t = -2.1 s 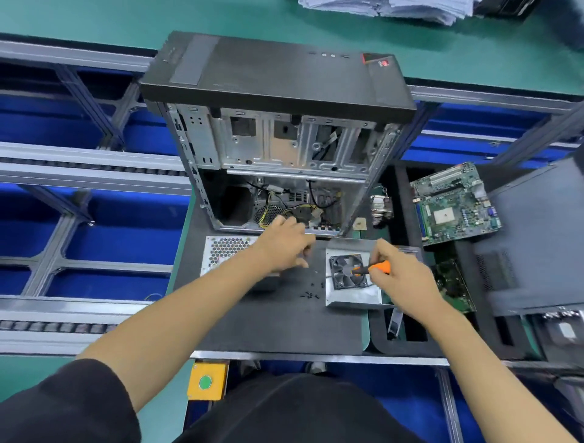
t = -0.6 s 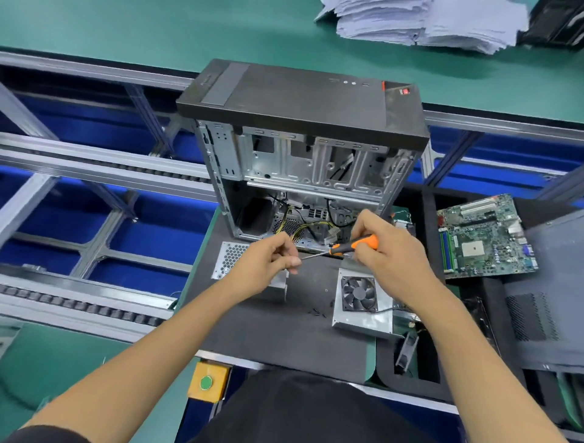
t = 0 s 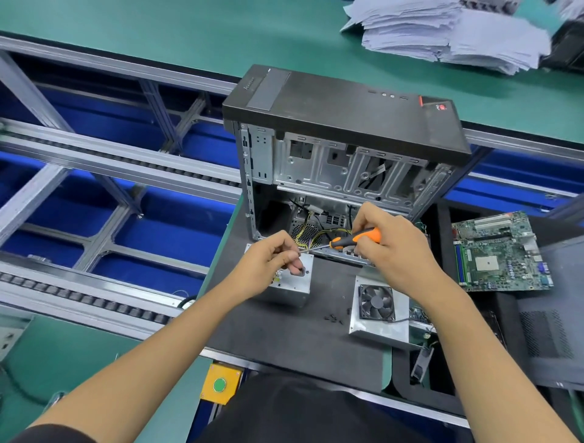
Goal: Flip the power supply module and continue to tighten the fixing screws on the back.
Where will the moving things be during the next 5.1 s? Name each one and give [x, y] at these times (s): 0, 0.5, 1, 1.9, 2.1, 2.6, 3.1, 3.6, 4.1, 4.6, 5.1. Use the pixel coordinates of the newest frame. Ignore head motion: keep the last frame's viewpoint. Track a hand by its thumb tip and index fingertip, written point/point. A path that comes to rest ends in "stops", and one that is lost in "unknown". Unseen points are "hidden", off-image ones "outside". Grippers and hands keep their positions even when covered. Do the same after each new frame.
orange and black screwdriver: [349, 240] [343, 236] [339, 240] [315, 239] [317, 242] [307, 247] [305, 246] [296, 244] stops
silver power supply module: [287, 281] [287, 281] [287, 281] [287, 281] [265, 269] stops
left hand: [293, 253]/[294, 257] [287, 253]/[287, 258] [283, 264]/[283, 269] [292, 262]/[292, 257] [282, 241]/[292, 234] [286, 271]/[289, 261] [291, 272]/[291, 265] [289, 270]/[291, 264] [292, 238]/[288, 247] [296, 252]/[288, 247] [303, 251]/[289, 253]
right hand: [364, 243]/[359, 235] [360, 236]/[354, 229] [354, 240]/[350, 233] [331, 237]/[325, 235] [331, 237]/[327, 235] [318, 241]/[315, 241] [314, 238]/[311, 239] [299, 237]/[303, 237] [294, 236]/[296, 233] [303, 241]/[294, 237] [300, 239]/[293, 231]

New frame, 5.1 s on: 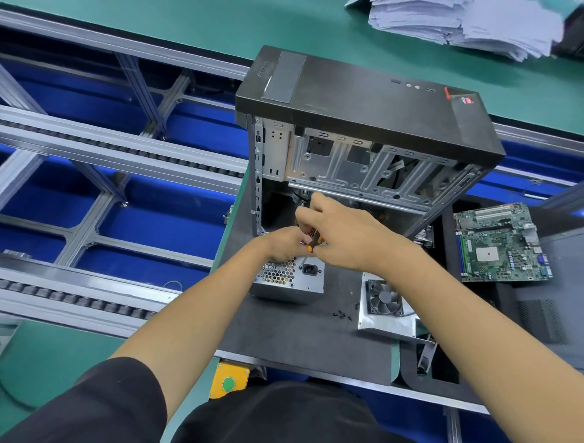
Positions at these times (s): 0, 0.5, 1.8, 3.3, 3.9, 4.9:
orange and black screwdriver: [312, 244] [310, 244] [303, 243] [305, 241] [300, 241] [306, 238]
right hand: [318, 242]/[312, 234] [319, 241]/[305, 233] [311, 243]/[299, 236] [320, 239]/[303, 233] [300, 238]/[300, 231] [317, 240]/[301, 232]

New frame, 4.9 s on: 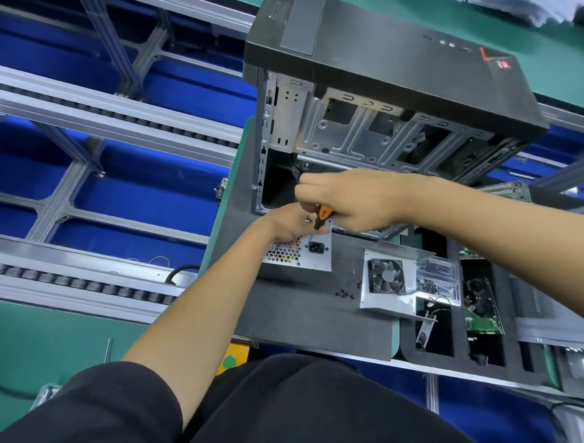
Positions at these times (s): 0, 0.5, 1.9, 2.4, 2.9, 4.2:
orange and black screwdriver: [321, 216] [319, 219] [325, 227] [335, 234] [405, 254] [434, 265]
silver power supply module: [296, 253] [296, 253] [296, 255] [291, 258] [300, 270] [298, 265]
left hand: [327, 227]/[309, 230] [327, 228]/[309, 233] [329, 231]/[307, 235] [319, 246]/[311, 244] [306, 294]/[317, 274] [377, 287]/[392, 253]
right hand: [333, 219]/[316, 210] [335, 217]/[314, 213] [331, 218]/[319, 212] [344, 226]/[343, 219] [416, 273]/[422, 259] [426, 284]/[436, 280]

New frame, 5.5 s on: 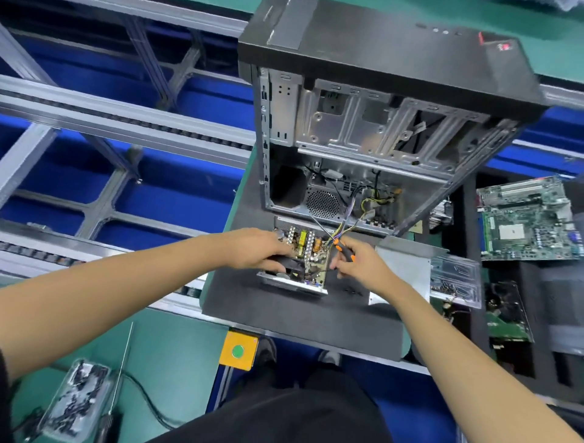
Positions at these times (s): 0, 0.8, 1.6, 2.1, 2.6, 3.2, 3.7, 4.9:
orange and black screwdriver: [341, 248] [341, 248] [348, 245] [358, 243] [355, 244] [349, 246] [342, 250] [342, 249]
small black cooling fan: [288, 266] [293, 278] hidden hidden hidden hidden hidden hidden
left hand: [285, 269]/[290, 259] [284, 273]/[292, 273] [333, 274]/[329, 259] [332, 272]/[332, 262] [330, 266]/[331, 262] [334, 269]/[333, 265] [330, 270]/[331, 267] [325, 277]/[326, 263]
right hand: [334, 264]/[336, 260] [336, 267]/[337, 262] [332, 264]/[332, 251] [340, 259]/[348, 254] [340, 258]/[343, 255] [340, 262]/[343, 259] [341, 260]/[335, 262] [341, 259]/[341, 266]

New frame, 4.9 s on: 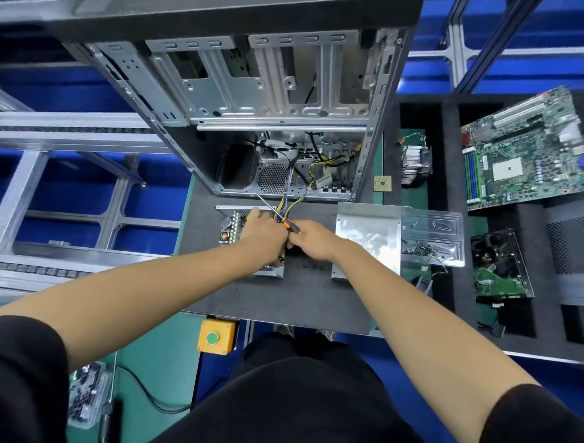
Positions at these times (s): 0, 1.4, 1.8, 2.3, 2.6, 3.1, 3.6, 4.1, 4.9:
orange and black screwdriver: [288, 225] [292, 222] [295, 219] [296, 217] [305, 211] [302, 212] [301, 212] [287, 236] [294, 220]
silver power supply module: [246, 239] [246, 239] [246, 239] [246, 239] [246, 239] [246, 239] [246, 251] [241, 243] [231, 240]
left hand: [279, 257]/[278, 242] [275, 253]/[277, 240] [273, 249]/[277, 236] [276, 262]/[280, 253] [272, 256]/[281, 255] [274, 256]/[278, 255] [284, 262]/[285, 254] [232, 266]/[231, 254] [230, 213]/[240, 215]
right hand: [291, 236]/[288, 244] [296, 239]/[293, 244] [298, 237]/[294, 240] [305, 241]/[299, 242] [308, 230]/[304, 224] [308, 230]/[308, 229] [306, 230]/[307, 233] [286, 249]/[281, 248] [293, 233]/[286, 236]

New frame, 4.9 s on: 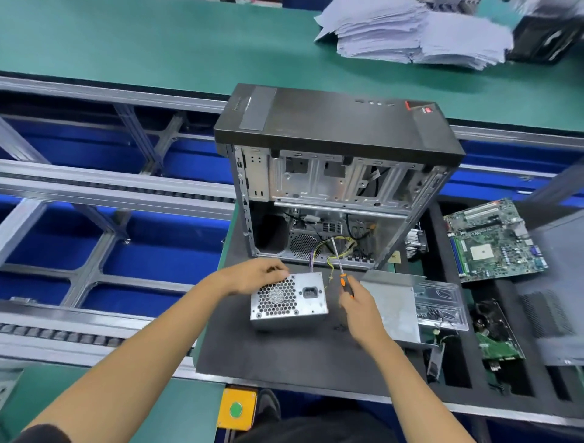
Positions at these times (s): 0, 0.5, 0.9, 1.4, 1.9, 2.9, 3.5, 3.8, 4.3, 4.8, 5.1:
orange and black screwdriver: [345, 282] [390, 285] [401, 284] [396, 282] [389, 286] [354, 271] [331, 271] [328, 267] [347, 249] [339, 250] [333, 252]
left hand: [288, 274]/[290, 276] [350, 309]/[347, 294] [352, 326]/[350, 308] [338, 319]/[338, 308] [333, 331]/[338, 319] [288, 269]/[292, 267] [275, 272]/[276, 269] [280, 269]/[280, 266] [275, 251]/[272, 260] [295, 263]/[279, 281] [294, 261]/[271, 279]
right hand: [343, 294]/[339, 296] [398, 298]/[393, 298] [410, 291]/[409, 297] [405, 290]/[403, 295] [398, 299]/[394, 298] [361, 280]/[356, 275] [339, 278]/[332, 275] [340, 272]/[343, 265] [354, 252]/[355, 245] [346, 251]/[343, 245] [339, 253]/[336, 247]

